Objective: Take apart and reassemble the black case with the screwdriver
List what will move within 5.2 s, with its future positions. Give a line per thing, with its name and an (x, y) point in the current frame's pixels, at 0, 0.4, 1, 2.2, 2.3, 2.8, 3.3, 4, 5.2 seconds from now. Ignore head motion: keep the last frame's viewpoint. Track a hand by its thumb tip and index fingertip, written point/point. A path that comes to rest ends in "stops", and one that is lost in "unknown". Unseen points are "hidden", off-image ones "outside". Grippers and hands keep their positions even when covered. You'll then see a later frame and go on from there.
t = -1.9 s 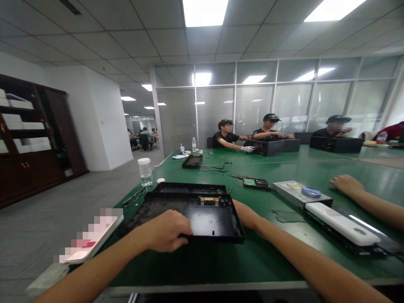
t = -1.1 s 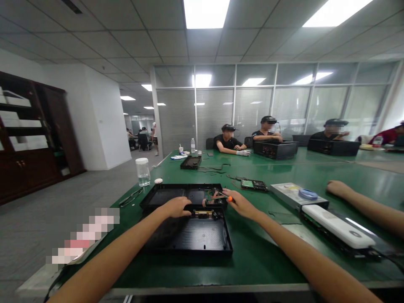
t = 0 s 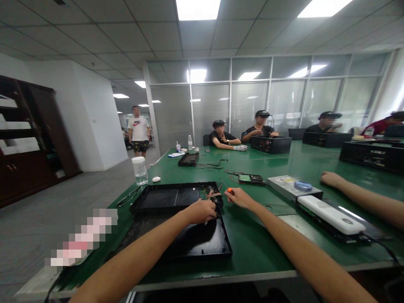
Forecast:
orange-handled screwdriver: (229, 191) (230, 188) (227, 180) (223, 199) (219, 203) (219, 202) (242, 177) (233, 284) (245, 185)
black case half with ribbon cables: (177, 197) (177, 197) (177, 197) (177, 197) (177, 197) (177, 197) (177, 197) (177, 197) (177, 229)
black case half with small circuit board: (177, 236) (177, 236) (177, 236) (177, 236) (177, 236) (177, 236) (177, 236) (174, 243) (184, 192)
left hand: (213, 219)/(215, 219) (217, 216)/(218, 217) (216, 216)/(217, 217) (215, 218)/(219, 209) (215, 218)/(218, 210) (215, 218)/(219, 209) (218, 220)/(223, 216) (183, 210)/(183, 206) (179, 260)/(178, 254)
right hand: (225, 193)/(228, 200) (226, 191)/(229, 198) (231, 190)/(230, 184) (222, 190)/(228, 193) (219, 190)/(224, 191) (217, 190)/(227, 191) (255, 177)/(253, 184) (243, 274)/(232, 271) (242, 190)/(241, 191)

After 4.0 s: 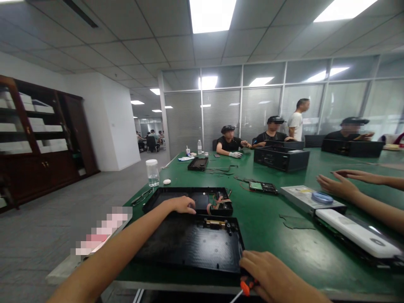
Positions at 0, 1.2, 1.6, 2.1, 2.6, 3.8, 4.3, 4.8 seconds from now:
orange-handled screwdriver: (244, 289) (256, 191) (238, 203) (239, 199) (238, 203) (236, 202) (239, 199) (239, 197)
black case half with ribbon cables: (189, 199) (190, 230) (190, 228) (190, 229) (190, 228) (189, 227) (184, 230) (185, 229)
black case half with small circuit board: (186, 243) (196, 195) stops
left hand: (194, 212)/(194, 208) (192, 259)/(190, 253) (200, 208)/(201, 203) (206, 211)/(208, 212) (201, 208)/(205, 209) (208, 213)/(208, 216) (222, 210)/(224, 211) (221, 212)/(224, 214)
right hand: (255, 281)/(243, 276) (254, 197)/(252, 198) (239, 207)/(244, 212) (238, 203)/(241, 210) (237, 207)/(242, 213) (235, 207)/(239, 213) (236, 203)/(242, 210) (238, 202)/(238, 201)

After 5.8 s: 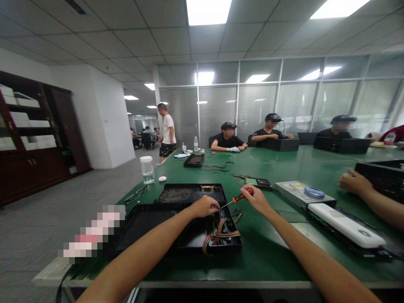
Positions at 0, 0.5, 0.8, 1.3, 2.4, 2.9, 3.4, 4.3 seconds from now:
orange-handled screwdriver: (235, 199) (234, 201) (227, 199) (225, 198) (240, 275) (252, 281) (242, 238) (233, 198)
black case half with ribbon cables: (180, 227) (180, 227) (180, 227) (180, 227) (178, 228) (185, 235) (185, 216) (186, 193)
black case half with small circuit board: (191, 193) (191, 193) (191, 193) (191, 193) (192, 193) (193, 195) (192, 201) (184, 225)
left hand: (217, 212)/(220, 211) (217, 211)/(220, 211) (217, 212)/(220, 211) (216, 212)/(219, 212) (194, 206)/(197, 198) (190, 205)/(195, 203) (186, 221)/(190, 218) (198, 208)/(201, 201)
right hand: (242, 190)/(243, 194) (241, 192)/(242, 195) (229, 190)/(234, 190) (228, 189)/(231, 190) (236, 255)/(232, 249) (251, 262)/(251, 266) unknown

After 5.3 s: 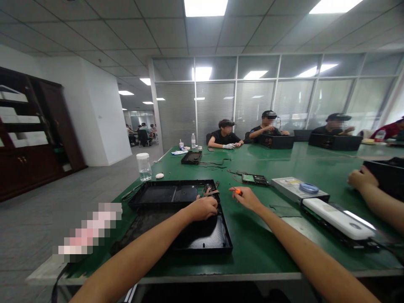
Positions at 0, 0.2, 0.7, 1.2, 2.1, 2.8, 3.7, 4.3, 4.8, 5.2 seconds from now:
orange-handled screwdriver: (237, 191) (238, 191) (237, 190) (237, 191) (235, 195) (232, 198) (223, 199) (244, 183) (239, 197) (238, 277)
black case half with small circuit board: (177, 230) (177, 230) (177, 230) (177, 230) (177, 230) (177, 230) (177, 230) (177, 230) (177, 230) (180, 240)
left hand: (215, 215)/(216, 216) (219, 211)/(220, 213) (218, 213)/(219, 213) (220, 213)/(219, 213) (217, 215)/(221, 205) (217, 214)/(221, 211) (216, 214)/(220, 211) (216, 214)/(219, 213) (210, 204)/(215, 200) (182, 209)/(182, 204)
right hand: (237, 195)/(232, 197) (236, 195)/(232, 198) (236, 195)/(232, 196) (236, 194)/(230, 191) (244, 181)/(243, 186) (239, 186)/(238, 187) (222, 189)/(229, 190) (256, 180)/(252, 186) (234, 207)/(232, 208) (244, 278)/(236, 268)

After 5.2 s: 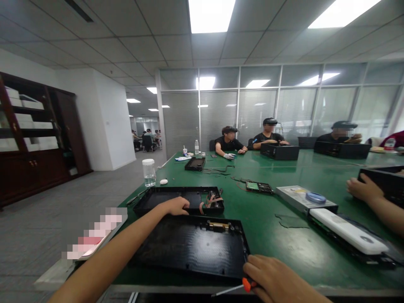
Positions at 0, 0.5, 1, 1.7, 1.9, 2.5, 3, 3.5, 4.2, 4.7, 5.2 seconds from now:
orange-handled screwdriver: (245, 285) (225, 222) (252, 203) (242, 209) (243, 207) (233, 210) (234, 207) (234, 207) (238, 198) (242, 190) (241, 198)
black case half with ribbon cables: (180, 199) (181, 197) (184, 239) (186, 237) (187, 235) (187, 236) (189, 234) (189, 234) (185, 234) stops
black case half with small circuit board: (186, 246) (197, 219) (197, 198) stops
left hand: (187, 215)/(187, 210) (196, 214)/(195, 208) (187, 274)/(189, 265) (196, 258)/(193, 243) (200, 214)/(200, 203) (198, 216)/(190, 212) (201, 213)/(196, 209) (207, 214)/(208, 215) (220, 214)/(222, 213) (223, 216)/(224, 216) (221, 217)/(224, 218)
right hand: (251, 286)/(243, 276) (228, 228)/(223, 221) (254, 206)/(250, 202) (244, 214)/(242, 213) (247, 212)/(247, 211) (233, 214)/(236, 219) (233, 212)/(235, 216) (233, 210)/(233, 215) (239, 204)/(237, 202) (246, 199)/(245, 193) (247, 199)/(247, 197)

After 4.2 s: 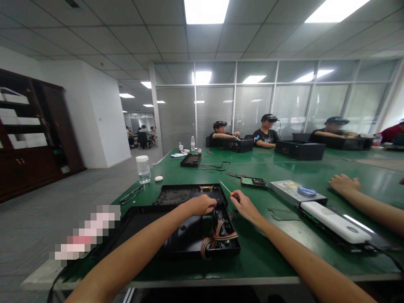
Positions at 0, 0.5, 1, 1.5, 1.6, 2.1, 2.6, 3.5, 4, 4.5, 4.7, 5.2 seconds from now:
orange-handled screwdriver: (231, 194) (235, 186) (234, 193) (233, 199) (232, 201) (223, 201) (218, 197) (247, 174) (250, 182) (239, 268) (247, 269) hidden
black case half with ribbon cables: (177, 231) (176, 231) (176, 231) (176, 231) (176, 231) (176, 231) (176, 231) (176, 231) (176, 231) (181, 235) (184, 237) hidden
left hand: (213, 210)/(215, 209) (216, 211)/(217, 212) (214, 212)/(217, 213) (215, 213)/(217, 212) (215, 213)/(217, 212) (214, 213)/(217, 213) (214, 213)/(216, 213) (211, 205)/(213, 206) (196, 216)/(194, 216) (195, 207)/(189, 205) (191, 209)/(193, 205) (184, 217)/(184, 215)
right hand: (232, 199)/(230, 197) (239, 194)/(238, 188) (239, 194)/(240, 192) (241, 192)/(241, 194) (240, 194)/(240, 195) (228, 189)/(231, 192) (213, 185)/(219, 184) (249, 181)/(249, 183) (241, 186)/(245, 191) (250, 271)/(239, 263) (257, 269)/(247, 262) (224, 211)/(220, 205)

